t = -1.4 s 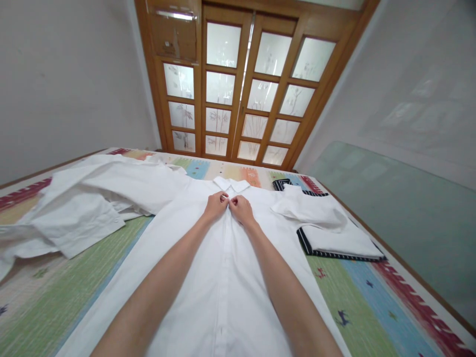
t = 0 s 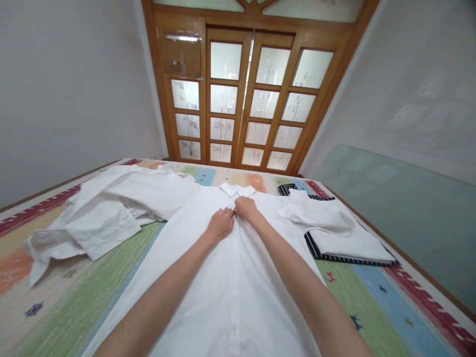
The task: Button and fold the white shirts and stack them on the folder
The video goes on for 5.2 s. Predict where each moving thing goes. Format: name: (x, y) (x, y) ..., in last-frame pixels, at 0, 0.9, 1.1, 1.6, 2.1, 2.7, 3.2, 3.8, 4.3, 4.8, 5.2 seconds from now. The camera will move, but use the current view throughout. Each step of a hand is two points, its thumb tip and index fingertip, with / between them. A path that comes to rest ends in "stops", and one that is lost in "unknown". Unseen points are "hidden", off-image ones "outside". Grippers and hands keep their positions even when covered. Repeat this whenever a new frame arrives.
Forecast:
right hand: (236, 208)/(236, 205) (235, 210)/(234, 208) (236, 210)/(236, 208) (241, 209)/(238, 211) (241, 208)/(237, 208) (240, 209)/(237, 209) (238, 209)/(236, 209) (236, 203)/(235, 206) (235, 195)/(235, 194) (232, 193)/(234, 193) (234, 198)/(236, 205)

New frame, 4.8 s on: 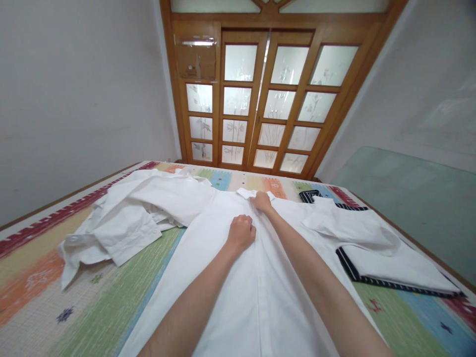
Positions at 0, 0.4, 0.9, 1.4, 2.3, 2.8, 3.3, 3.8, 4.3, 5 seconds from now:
white collared button-up shirt: (260, 265) (258, 267) (257, 271) (257, 271) (257, 271) (257, 271) (257, 271) (257, 271) (257, 271) (251, 257)
left hand: (250, 226)/(252, 227) (250, 226)/(252, 226) (246, 225)/(253, 222) (230, 227)/(222, 211) (240, 239)/(234, 220) (243, 230)/(236, 214) (234, 235)/(232, 219) (237, 231)/(233, 216) (257, 201)/(256, 194) (261, 201)/(252, 198)
right hand: (249, 199)/(252, 198) (253, 204)/(254, 211) (255, 222)/(252, 215) (264, 233)/(262, 221) (271, 215)/(275, 208) stops

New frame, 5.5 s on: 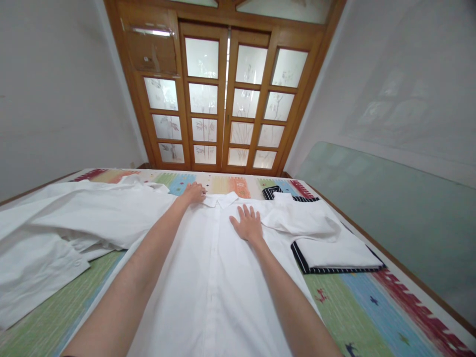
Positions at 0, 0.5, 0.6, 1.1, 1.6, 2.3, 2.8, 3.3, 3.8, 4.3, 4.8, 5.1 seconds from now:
white collared button-up shirt: (214, 266) (215, 266) (215, 267) (216, 266) (217, 264) (219, 268) (219, 268) (219, 268) (219, 268) (219, 268) (216, 279) (214, 285)
left hand: (204, 196)/(204, 196) (196, 195)/(199, 195) (196, 199)/(196, 199) (196, 198)/(196, 197) (195, 195)/(195, 196) (195, 195)/(195, 195) (202, 226)/(206, 214) (182, 280)/(193, 249) (176, 337)/(192, 288) (115, 311)/(113, 285) (95, 317)/(97, 304) (97, 310)/(83, 332)

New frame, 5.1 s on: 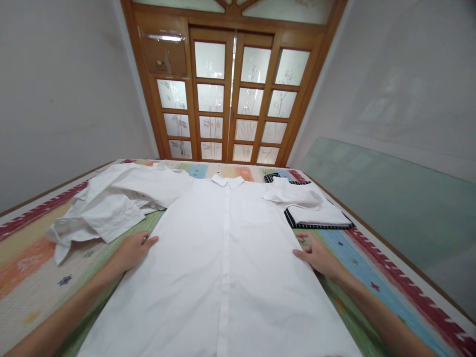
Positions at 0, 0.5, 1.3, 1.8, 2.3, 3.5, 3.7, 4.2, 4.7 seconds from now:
left hand: (159, 236)/(151, 248) (158, 242)/(149, 247) (218, 233)/(225, 224) (220, 238)/(225, 224) (222, 231)/(226, 223) (218, 223)/(222, 221) (218, 218)/(219, 214) (205, 204)/(206, 201) (223, 218)/(221, 223)
right hand: (292, 249)/(296, 240) (298, 253)/(301, 245) (231, 275)/(228, 243) (241, 329)/(224, 277) (230, 219)/(231, 222) (232, 213)/(229, 215) stops

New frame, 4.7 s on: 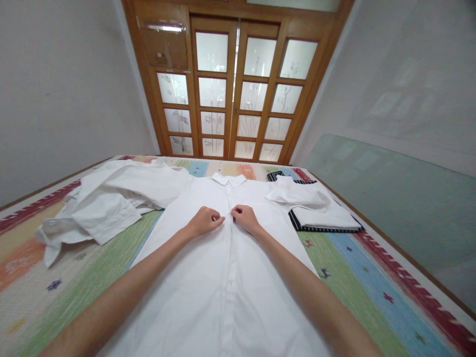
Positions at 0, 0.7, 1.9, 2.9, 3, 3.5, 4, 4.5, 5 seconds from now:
left hand: (223, 219)/(221, 224) (226, 213)/(228, 215) (228, 214)/(228, 219) (226, 214)/(227, 215) stops

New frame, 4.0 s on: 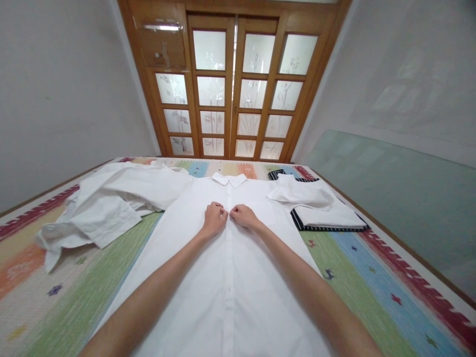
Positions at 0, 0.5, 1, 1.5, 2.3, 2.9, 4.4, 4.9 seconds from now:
left hand: (224, 212)/(225, 216) (225, 213)/(225, 216) (225, 213)/(226, 215) (225, 213)/(225, 215) (226, 215)/(228, 215) (228, 218)/(227, 221) (216, 273)/(228, 250) (211, 245)/(226, 241)
right hand: (231, 214)/(230, 217) (232, 213)/(231, 216) (231, 215)/(229, 215) (232, 215)/(230, 215) (232, 215)/(230, 215) (232, 214)/(230, 214) (238, 313)/(222, 276) (222, 247)/(230, 253)

